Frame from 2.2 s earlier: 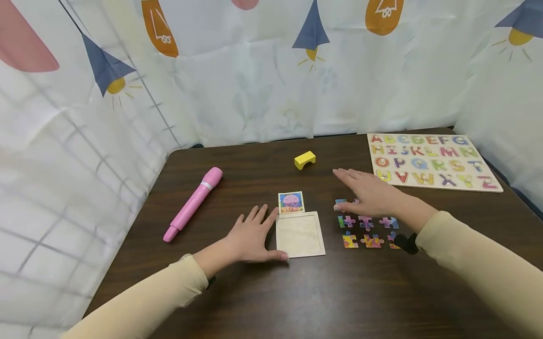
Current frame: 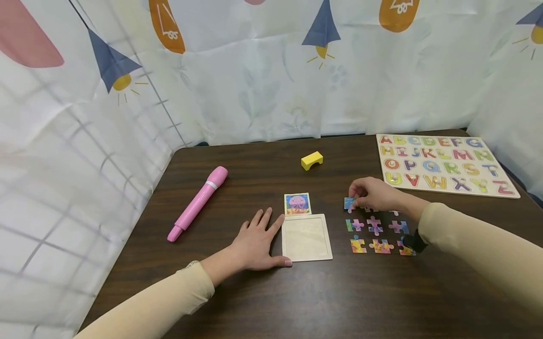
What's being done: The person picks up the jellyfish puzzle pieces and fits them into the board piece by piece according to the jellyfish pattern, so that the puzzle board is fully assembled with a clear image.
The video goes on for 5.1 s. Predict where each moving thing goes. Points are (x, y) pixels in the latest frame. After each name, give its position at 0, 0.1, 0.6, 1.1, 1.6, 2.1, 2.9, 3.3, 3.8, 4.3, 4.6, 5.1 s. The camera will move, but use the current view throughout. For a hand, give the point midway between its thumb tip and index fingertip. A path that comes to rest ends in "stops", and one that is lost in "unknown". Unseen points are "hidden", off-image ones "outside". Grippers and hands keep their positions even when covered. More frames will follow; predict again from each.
blue corner puzzle piece with pink patch: (350, 203) (349, 203) (323, 207) (303, 220) (296, 226) (294, 226) stops
right hand: (345, 202) (345, 201) (318, 205) (299, 221) (293, 227) (290, 227) (289, 229) (298, 237) (300, 240) (302, 243) (301, 242) (317, 215)

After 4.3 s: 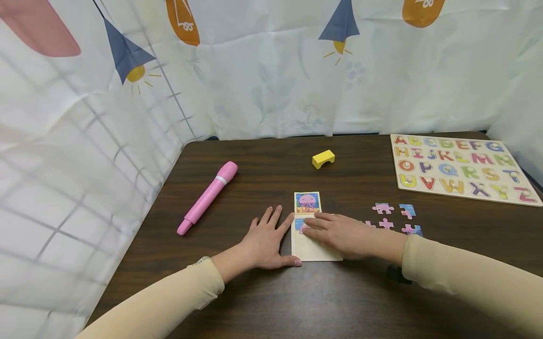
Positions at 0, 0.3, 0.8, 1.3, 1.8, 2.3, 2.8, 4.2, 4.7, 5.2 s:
pink jellyfish-head puzzle piece: (383, 208) (383, 208) (383, 208) (383, 208) (383, 208) (383, 204) (365, 198) (314, 224) stops
right hand: (312, 243) (311, 242) (328, 215) (381, 197) (379, 208) (379, 206) (363, 199) (309, 226) stops

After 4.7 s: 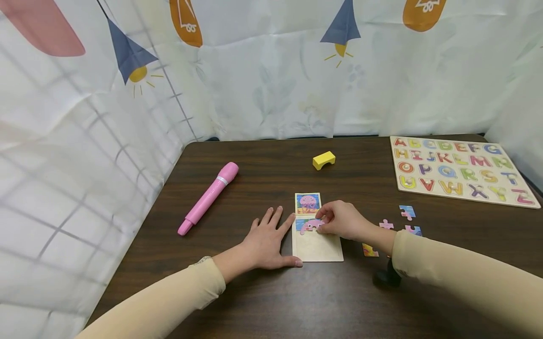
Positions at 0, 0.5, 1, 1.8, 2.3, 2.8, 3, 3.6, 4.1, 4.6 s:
right hand: (310, 228) (311, 229) (311, 229) (315, 235) (311, 234) (311, 234) (312, 233) (394, 200) (401, 213) (402, 203)

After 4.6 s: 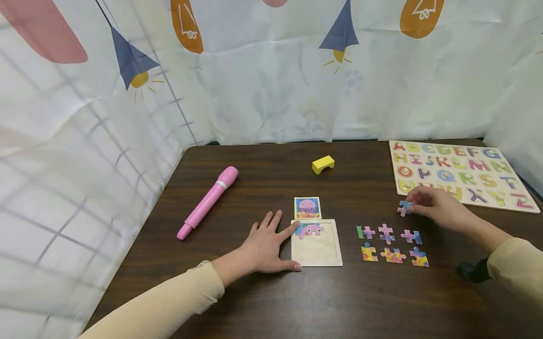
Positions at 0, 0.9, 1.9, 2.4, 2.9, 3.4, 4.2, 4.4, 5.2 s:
blue corner puzzle piece with pink tab: (406, 207) (330, 224) (327, 229) stops
right hand: (400, 207) (327, 226) (321, 233) (320, 231) (322, 235) (327, 239) (353, 222) (362, 225) (360, 229)

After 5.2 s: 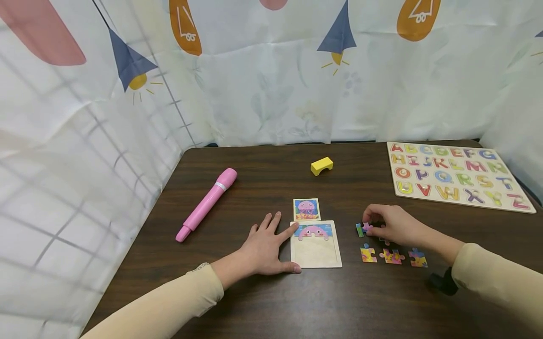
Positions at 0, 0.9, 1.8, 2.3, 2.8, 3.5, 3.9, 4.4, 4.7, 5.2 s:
green and pink edge puzzle piece: (364, 229) (327, 226) (303, 242) stops
right hand: (359, 230) (322, 230) (297, 247) (301, 248) (303, 252) (303, 253) (305, 253) (336, 224) (367, 218) (378, 233)

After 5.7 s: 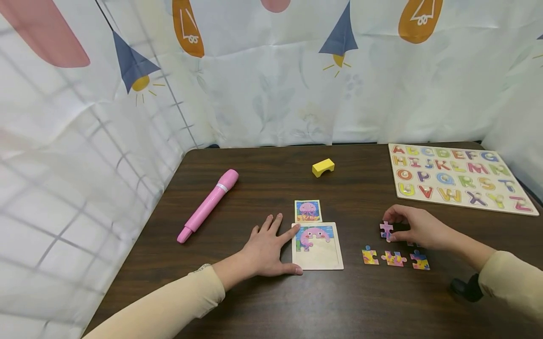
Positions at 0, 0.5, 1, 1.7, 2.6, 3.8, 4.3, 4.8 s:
pink and purple tentacle puzzle piece: (387, 231) (382, 221) (351, 225) (340, 231) (337, 227) (315, 244) stops
right hand: (380, 232) (374, 217) (344, 222) (331, 230) (331, 230) (312, 249) (315, 250) (315, 257)

